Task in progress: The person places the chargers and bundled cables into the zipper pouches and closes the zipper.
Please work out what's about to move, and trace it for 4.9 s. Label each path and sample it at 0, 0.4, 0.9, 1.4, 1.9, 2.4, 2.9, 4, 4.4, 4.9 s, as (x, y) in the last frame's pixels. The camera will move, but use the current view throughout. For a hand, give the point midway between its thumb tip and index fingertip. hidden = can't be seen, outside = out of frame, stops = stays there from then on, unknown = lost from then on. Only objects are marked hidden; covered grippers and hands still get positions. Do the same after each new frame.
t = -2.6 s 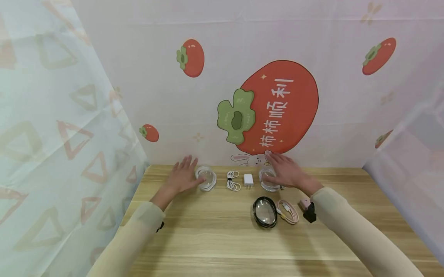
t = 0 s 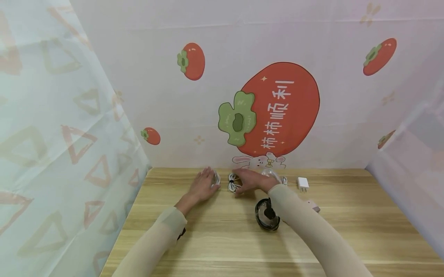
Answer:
bundled white cable with black tie: (234, 182) (233, 183) (233, 183) (231, 184) (231, 184) (231, 184) (231, 184) (224, 181) (219, 182) (217, 183)
right hand: (233, 184) (232, 185) (232, 184) (232, 185) (233, 185) (233, 185) (234, 187) (227, 182) (221, 182) (218, 183)

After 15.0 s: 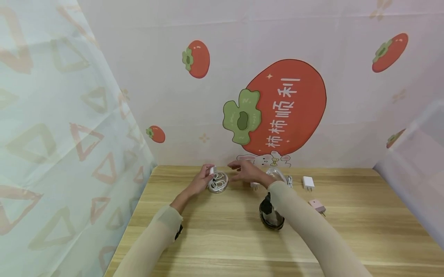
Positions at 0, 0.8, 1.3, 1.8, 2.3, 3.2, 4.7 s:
white wall charger: (254, 184) (254, 184) (254, 184) (254, 180) (255, 180) (253, 179) (237, 174)
right hand: (229, 174) (246, 175) (253, 178) (253, 181) (253, 183) (252, 181) (236, 176)

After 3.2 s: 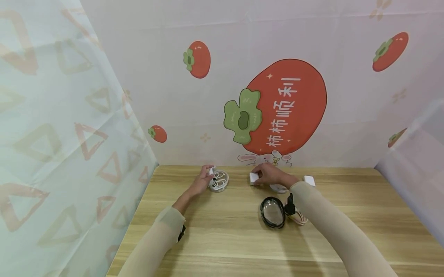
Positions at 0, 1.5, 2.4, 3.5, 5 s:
white wall charger: (254, 178) (238, 173) (228, 173) (221, 176) (222, 176)
right hand: (253, 181) (237, 176) (227, 176) (220, 179) (224, 177)

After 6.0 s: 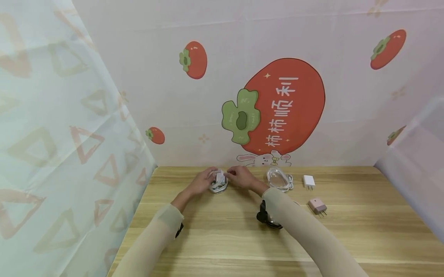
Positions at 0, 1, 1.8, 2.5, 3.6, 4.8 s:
left hand: (216, 172) (218, 172) (218, 176) (219, 178) (222, 178) (223, 181)
right hand: (225, 176) (223, 184) (226, 179) (229, 174) (237, 174) (230, 192)

